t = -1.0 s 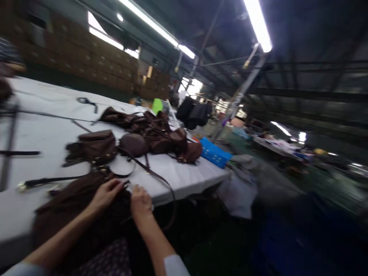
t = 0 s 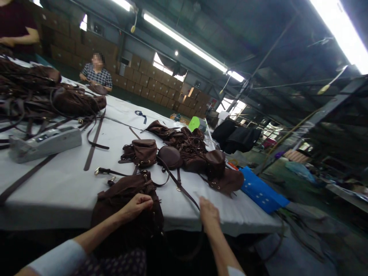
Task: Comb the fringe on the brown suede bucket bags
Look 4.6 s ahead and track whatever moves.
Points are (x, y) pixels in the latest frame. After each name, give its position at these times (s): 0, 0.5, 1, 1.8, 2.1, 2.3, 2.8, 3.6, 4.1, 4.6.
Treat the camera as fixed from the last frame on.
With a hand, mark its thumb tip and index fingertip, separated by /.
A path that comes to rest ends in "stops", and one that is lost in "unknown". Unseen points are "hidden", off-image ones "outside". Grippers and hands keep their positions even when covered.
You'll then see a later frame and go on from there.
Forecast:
brown suede fringed bucket bag: (127, 211) (125, 215) (122, 212) (115, 209) (113, 211) (117, 212) (111, 217) (119, 216) (116, 213) (114, 211)
small pale comb: hidden hidden (164, 204) (161, 209) (178, 207) (126, 214) (162, 210) (165, 203) (157, 217) (161, 218)
left hand: (156, 201)/(149, 211) (146, 199)/(149, 195) (93, 213)/(103, 218) (85, 198)/(93, 204) (87, 196)/(103, 197) (98, 198)/(110, 198) (91, 202)/(101, 201) (113, 205)/(110, 195) unknown
right hand: (202, 205)/(198, 204) (160, 209)/(157, 209) (165, 208)/(164, 207) (172, 207)/(162, 208) (172, 219)/(170, 204) (129, 229)/(131, 209) (171, 219)/(165, 206) (174, 214)/(167, 200) (167, 222)/(164, 214) (175, 224)/(168, 216)

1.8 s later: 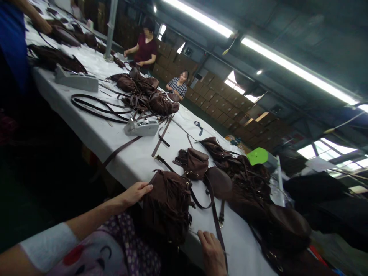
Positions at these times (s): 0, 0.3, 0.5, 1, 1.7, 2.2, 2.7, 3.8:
brown suede fringed bucket bag: (167, 205) (165, 205) (167, 209) (163, 210) (167, 213) (165, 209) (163, 205) (160, 205)
small pale comb: (197, 235) (221, 251) (173, 217) (196, 236) (205, 233) (193, 241) (197, 246) (196, 235)
left hand: (153, 182)/(153, 189) (155, 182)/(160, 187) (161, 188)/(164, 192) (157, 188)/(159, 190) (167, 201)/(166, 190) unknown
right hand: (210, 242)/(198, 234) (209, 258)/(212, 239) (171, 233)/(177, 215) (205, 255)/(201, 234) (212, 254)/(210, 232) (203, 257)/(201, 244) (211, 267)/(206, 251) (207, 250)/(202, 234)

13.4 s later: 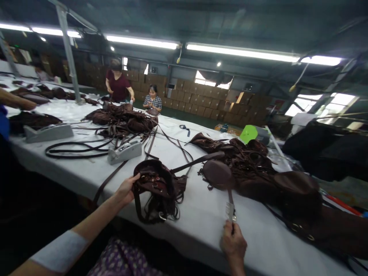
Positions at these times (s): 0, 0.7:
brown suede fringed bucket bag: (157, 188) (142, 194)
small pale comb: (229, 213) (184, 219)
left hand: (140, 174)/(143, 174) (151, 209)/(152, 198)
right hand: (228, 220)/(226, 224) (184, 222)/(179, 225)

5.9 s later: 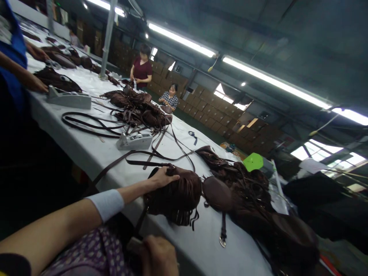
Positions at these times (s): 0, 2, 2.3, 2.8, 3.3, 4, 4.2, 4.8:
brown suede fringed bucket bag: (175, 195) (170, 197) (181, 200) (175, 210) (172, 193) (167, 208) (170, 213) (173, 210)
small pale comb: (135, 245) hidden (258, 241) (200, 211) (161, 273) (199, 218) (178, 202) (139, 227)
left hand: (179, 176)/(176, 176) (172, 174)/(171, 173) (175, 186)/(174, 181) (175, 184)/(167, 185) (171, 162)/(165, 162) (169, 177)/(164, 177) (173, 182)/(168, 181) (170, 177)/(166, 178)

